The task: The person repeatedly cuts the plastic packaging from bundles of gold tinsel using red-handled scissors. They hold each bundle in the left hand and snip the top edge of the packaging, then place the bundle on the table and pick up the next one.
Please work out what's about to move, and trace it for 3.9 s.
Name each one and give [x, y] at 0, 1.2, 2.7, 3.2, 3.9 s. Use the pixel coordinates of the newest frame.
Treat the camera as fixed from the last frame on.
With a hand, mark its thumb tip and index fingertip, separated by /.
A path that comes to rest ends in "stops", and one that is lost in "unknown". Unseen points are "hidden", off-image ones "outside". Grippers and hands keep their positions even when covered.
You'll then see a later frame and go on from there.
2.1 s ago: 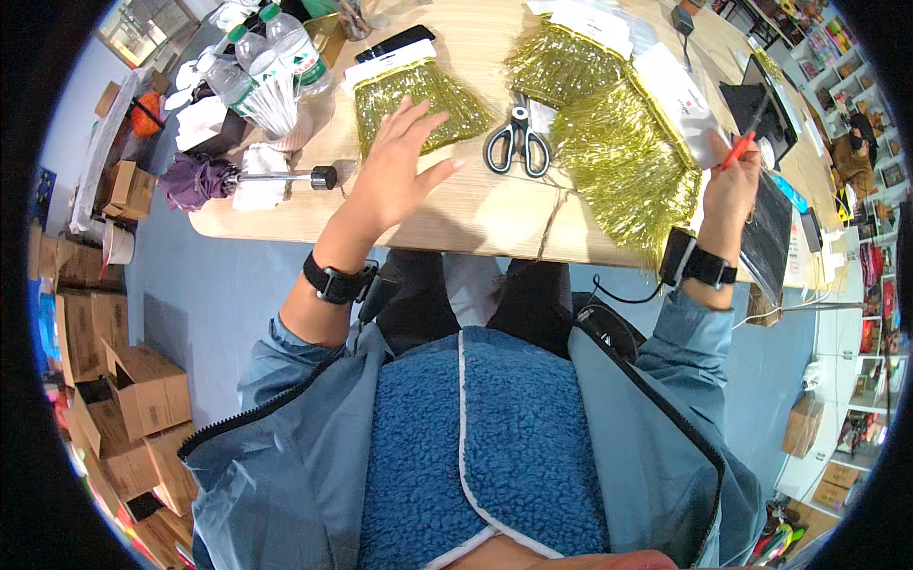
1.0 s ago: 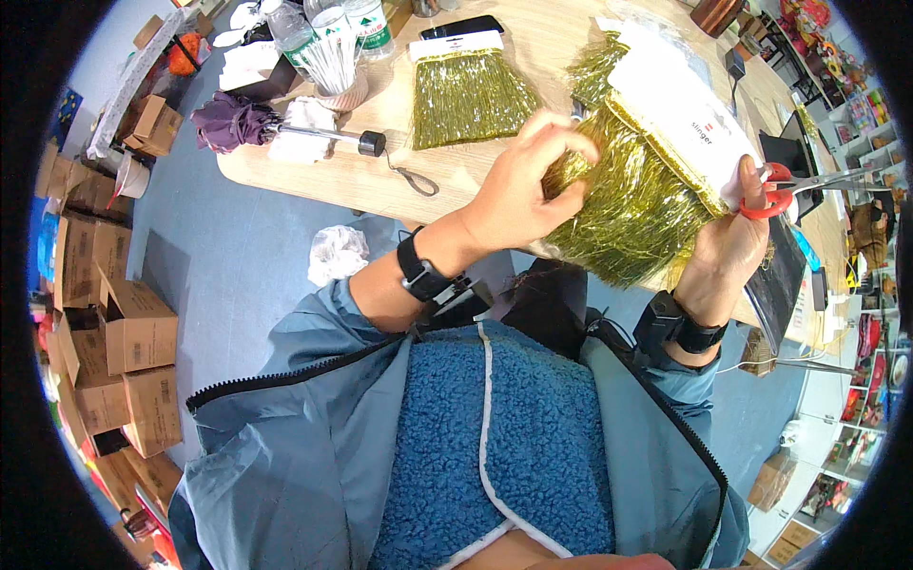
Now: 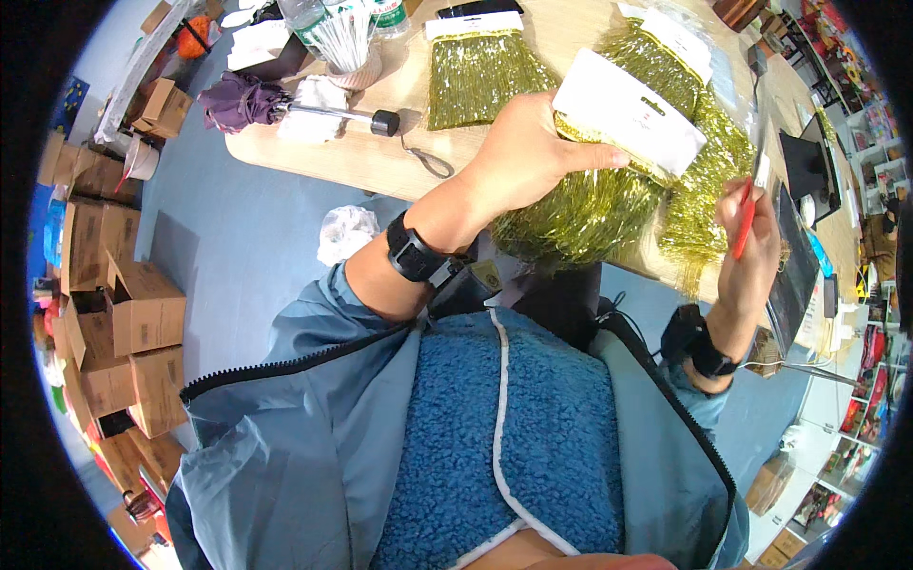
red-handled scissors: [752, 192] [647, 222] stops
gold tinsel bundle with white header card: [596, 164] [592, 144] stops
left hand: [619, 161]/[621, 125] [590, 138]/[581, 101] stops
right hand: [725, 195]/[730, 182] [638, 263]/[686, 278] stops

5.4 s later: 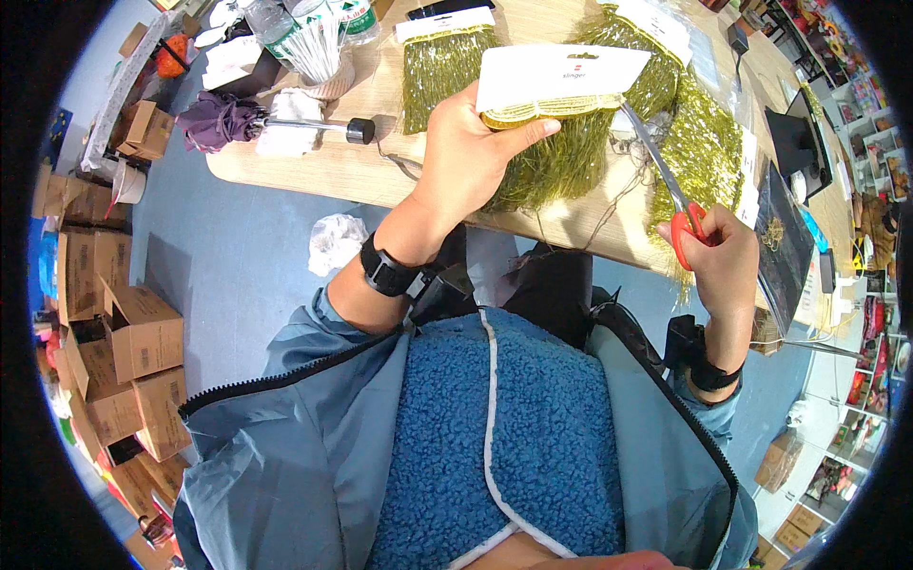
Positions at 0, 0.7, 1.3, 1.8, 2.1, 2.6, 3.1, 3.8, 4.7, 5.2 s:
red-handled scissors: [671, 188] [668, 189] [670, 190] [680, 194] [688, 196] [670, 199] [673, 200] [675, 205] [670, 202] [674, 189]
gold tinsel bundle with white header card: [553, 125] [560, 128] [558, 124] [536, 122] [534, 138] [538, 158] [534, 149] [542, 160] [538, 158] [537, 145]
left hand: [551, 128]/[543, 95] [555, 131]/[547, 96] [556, 130]/[550, 94] [524, 118]/[525, 82] [510, 120]/[520, 82] [516, 131]/[529, 89] [511, 126]/[524, 87] [514, 134]/[529, 95] [516, 136]/[532, 97] [516, 129]/[524, 90]
right hand: [662, 226]/[704, 250] [656, 230]/[701, 254] [659, 227]/[703, 253] [676, 238]/[720, 232] [692, 242]/[732, 220] [684, 251]/[722, 213] [689, 247]/[729, 221] [696, 241]/[723, 217] [680, 247]/[727, 221] [671, 233]/[723, 218]

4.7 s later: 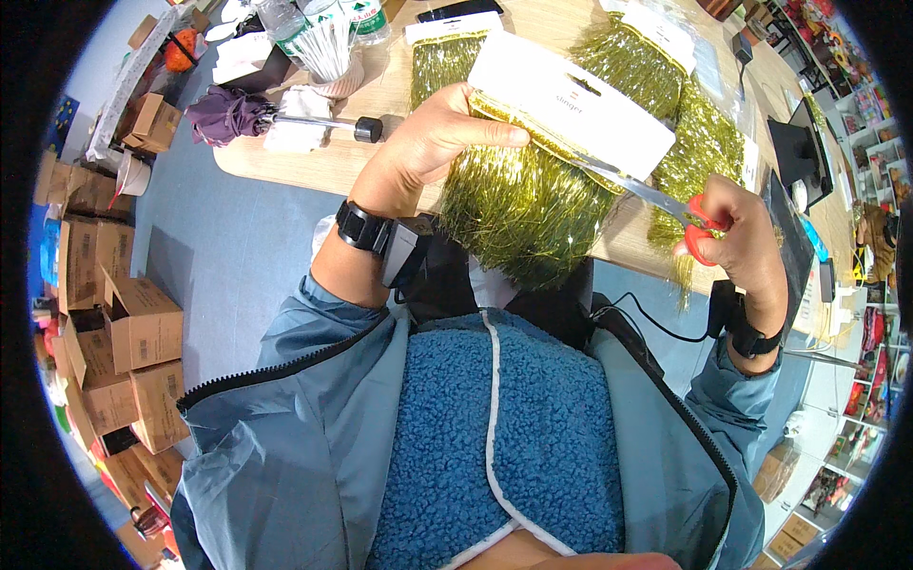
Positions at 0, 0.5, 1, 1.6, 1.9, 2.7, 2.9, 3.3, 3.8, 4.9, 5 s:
red-handled scissors: [671, 207] [674, 193] [663, 198] [644, 190] [643, 191] [651, 156] [653, 159] hidden hidden hidden hidden
gold tinsel bundle with white header card: [542, 160] [541, 147] [541, 151] [551, 161] [553, 163] [532, 145] [532, 144] [581, 165] [609, 160] [620, 159] [620, 160]
left hand: [521, 138]/[537, 100] [521, 131]/[530, 94] [531, 146]/[541, 111] [549, 158]/[562, 125] [552, 162]/[565, 125] [529, 121]/[531, 94] [531, 124]/[531, 93] [575, 153]/[564, 97] [567, 144]/[567, 125] [505, 66]/[496, 61] [544, 92]/[534, 79]
right hand: [679, 251]/[726, 225] [671, 237]/[722, 223] [669, 240]/[720, 226] [652, 231]/[704, 221] [651, 232]/[704, 221] [660, 178]/[673, 189] [664, 177]/[682, 170] [625, 163]/[636, 138] [633, 176]/[657, 153] [661, 177]/[679, 153] [659, 178]/[677, 154]

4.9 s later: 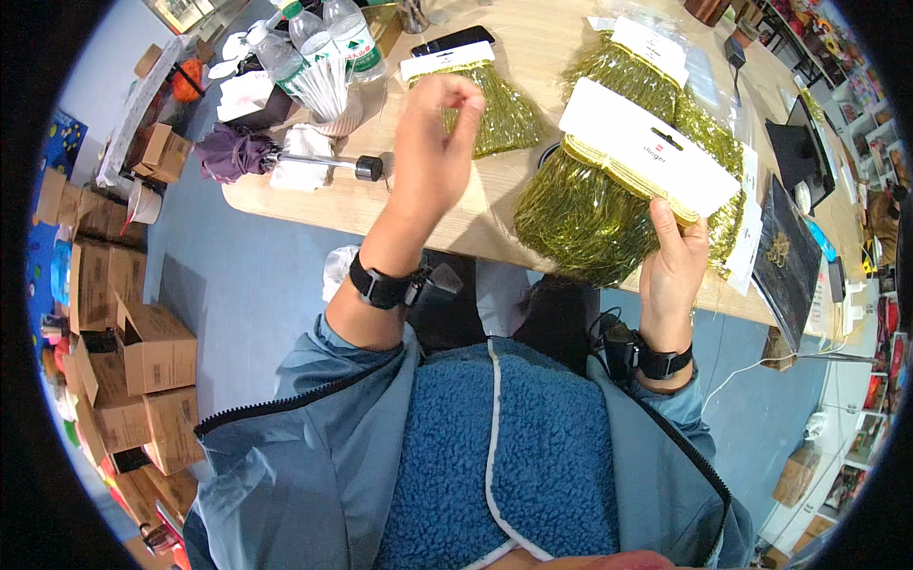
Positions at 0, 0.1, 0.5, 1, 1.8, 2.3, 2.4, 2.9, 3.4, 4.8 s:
red-handled scissors: hidden hidden hidden hidden hidden [676, 199] [676, 199] [645, 179] [658, 186] [617, 213]
gold tinsel bundle with white header card: [613, 185] [613, 186] [615, 187] [614, 189] [612, 192] [578, 209] [564, 209] [529, 190] [532, 189] [553, 212]
left hand: [491, 102]/[482, 98] [530, 126]/[520, 114] [570, 161]/[562, 151] [496, 114]/[490, 113] [514, 120]/[508, 119] [575, 212]/[580, 174] [559, 201]/[558, 167] [522, 158]/[531, 149] [529, 163]/[542, 152] [555, 203]/[556, 185]
right hand: [654, 200]/[672, 174] [652, 201]/[671, 175] [646, 209]/[669, 180] [659, 204]/[672, 178] [656, 208]/[669, 184] [617, 207]/[625, 176] [623, 200]/[629, 173] [653, 202]/[675, 196] [668, 202]/[674, 207] [650, 241]/[651, 227]

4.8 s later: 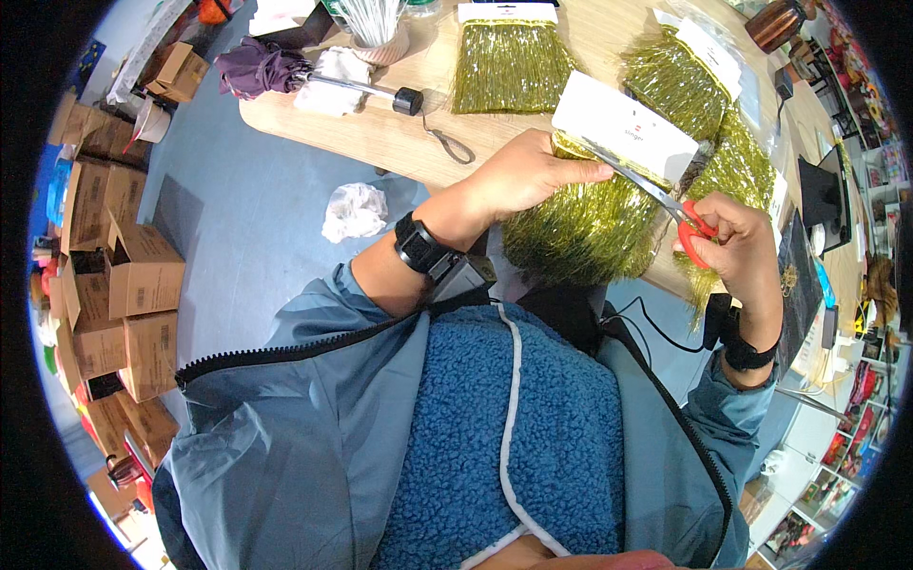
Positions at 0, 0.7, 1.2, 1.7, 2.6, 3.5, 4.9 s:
red-handled scissors: [666, 202] [669, 205] [753, 182] [784, 194] [776, 181] [724, 269] [698, 258]
gold tinsel bundle with white header card: [599, 185] [601, 182] [600, 167] [652, 131] [634, 159] [577, 154] [579, 161]
left hand: [606, 177]/[606, 160] [611, 174]/[611, 156] [604, 161]/[606, 142] [633, 158]/[660, 105] [616, 144]/[595, 68] [545, 105]/[568, 96] [547, 113]/[567, 103]
right hand: [686, 237]/[690, 225] [687, 236]/[692, 227] [743, 202]/[731, 188] [760, 200]/[736, 170] [718, 195]/[730, 174] [687, 306]/[712, 277] [681, 298]/[711, 293]

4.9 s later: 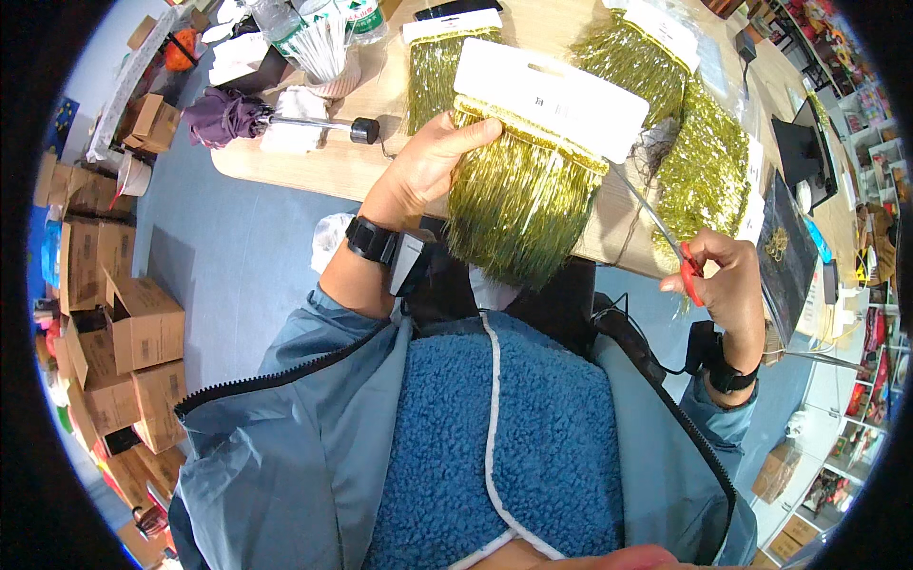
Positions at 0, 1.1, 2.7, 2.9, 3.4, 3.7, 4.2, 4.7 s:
red-handled scissors: [671, 239] [676, 239] [674, 242] [675, 243] [675, 240] [676, 240] [672, 238] [697, 216]
right hand: [661, 282]/[691, 272] [669, 282]/[705, 272] [674, 282]/[705, 273] [670, 285]/[706, 274] [676, 278]/[705, 273] [677, 278]/[705, 273] [676, 278]/[706, 272] [661, 270]/[689, 253]

